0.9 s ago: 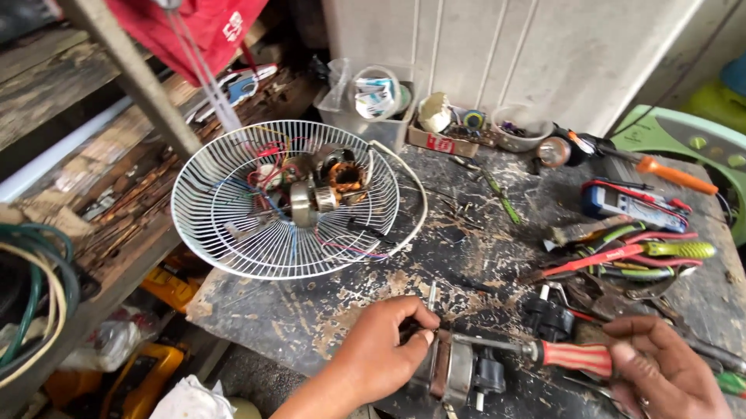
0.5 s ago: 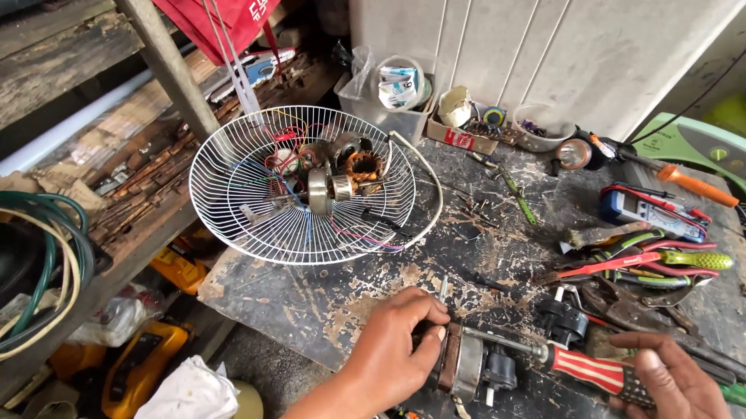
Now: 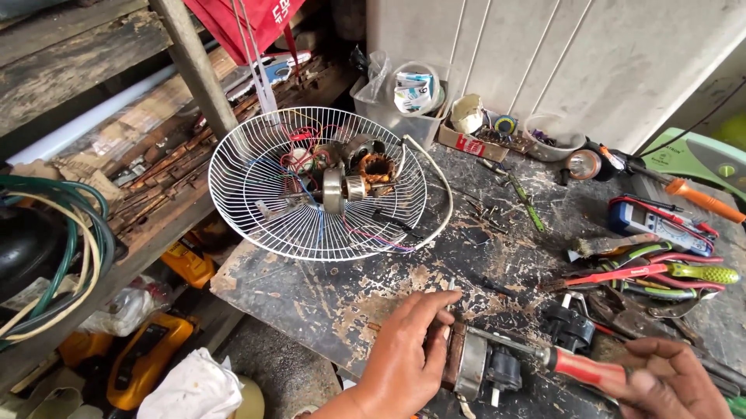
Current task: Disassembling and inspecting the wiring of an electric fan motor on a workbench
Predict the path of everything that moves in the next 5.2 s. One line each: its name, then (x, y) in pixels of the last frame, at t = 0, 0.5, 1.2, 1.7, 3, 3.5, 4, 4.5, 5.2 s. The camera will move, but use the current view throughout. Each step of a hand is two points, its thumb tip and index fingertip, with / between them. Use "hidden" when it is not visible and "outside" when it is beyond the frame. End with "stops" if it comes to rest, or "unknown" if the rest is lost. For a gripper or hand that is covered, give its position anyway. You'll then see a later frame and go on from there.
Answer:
metal fan motor with black gearbox: (462, 361) (463, 363) (474, 367) (473, 365) (475, 367) (471, 371) (465, 369) (468, 372) (472, 374)
red and white striped screwdriver: (569, 363) (571, 370) (578, 374) (577, 368) (576, 382) (573, 391) (570, 390) (567, 405) (564, 398)
left hand: (442, 337)/(458, 295) (447, 334)/(459, 295) (450, 341)/(466, 299) (449, 343)/(467, 300) (454, 338)/(470, 307) outside/(477, 327) (447, 403)/(474, 320) (448, 402)/(481, 323) (451, 406)/(493, 325)
right hand: (630, 369)/(630, 349) (629, 382)/(626, 356) (654, 365)/(628, 366) (638, 383)/(636, 359) (614, 407)/(613, 389) outside/(600, 396) (610, 412)/(604, 400) (592, 411)/(579, 410) (591, 406)/(577, 409)

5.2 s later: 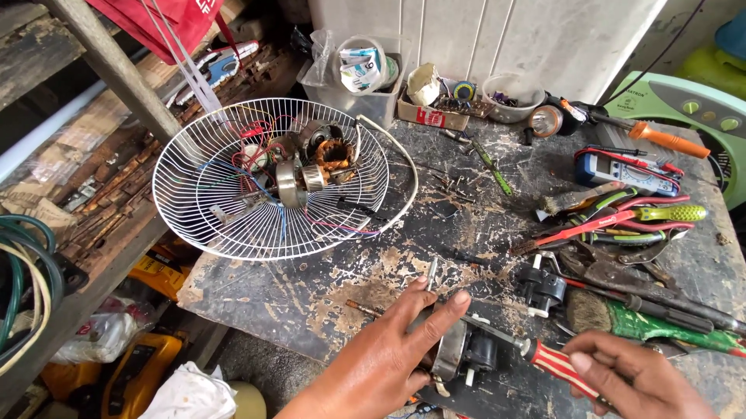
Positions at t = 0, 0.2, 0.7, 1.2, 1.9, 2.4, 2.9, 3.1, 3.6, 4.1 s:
metal fan motor with black gearbox: (445, 349) (447, 350) (445, 352) (446, 351) (448, 351) (402, 274) (408, 284) (403, 288) (395, 290) (398, 291)
red and white striped screwdriver: (545, 356) (549, 356) (549, 369) (552, 369) (582, 351) (518, 326) (511, 327) stops
left hand: (430, 383)/(459, 297) (432, 381)/(462, 301) (423, 375)/(469, 295) (425, 373)/(471, 294) (422, 374)/(472, 308) (380, 260)/(388, 259) (384, 270)/(412, 264) (382, 272)/(389, 273) (371, 271)/(388, 270) (366, 275)/(392, 262)
right hand: (572, 360)/(561, 364) (568, 366)/(568, 363) (571, 369)/(555, 369) (556, 401)/(563, 372) (592, 381)/(594, 356) (517, 343)/(538, 340) (461, 354)/(455, 381) (462, 352)/(468, 349) (456, 360)/(467, 376) (463, 354)/(470, 358)

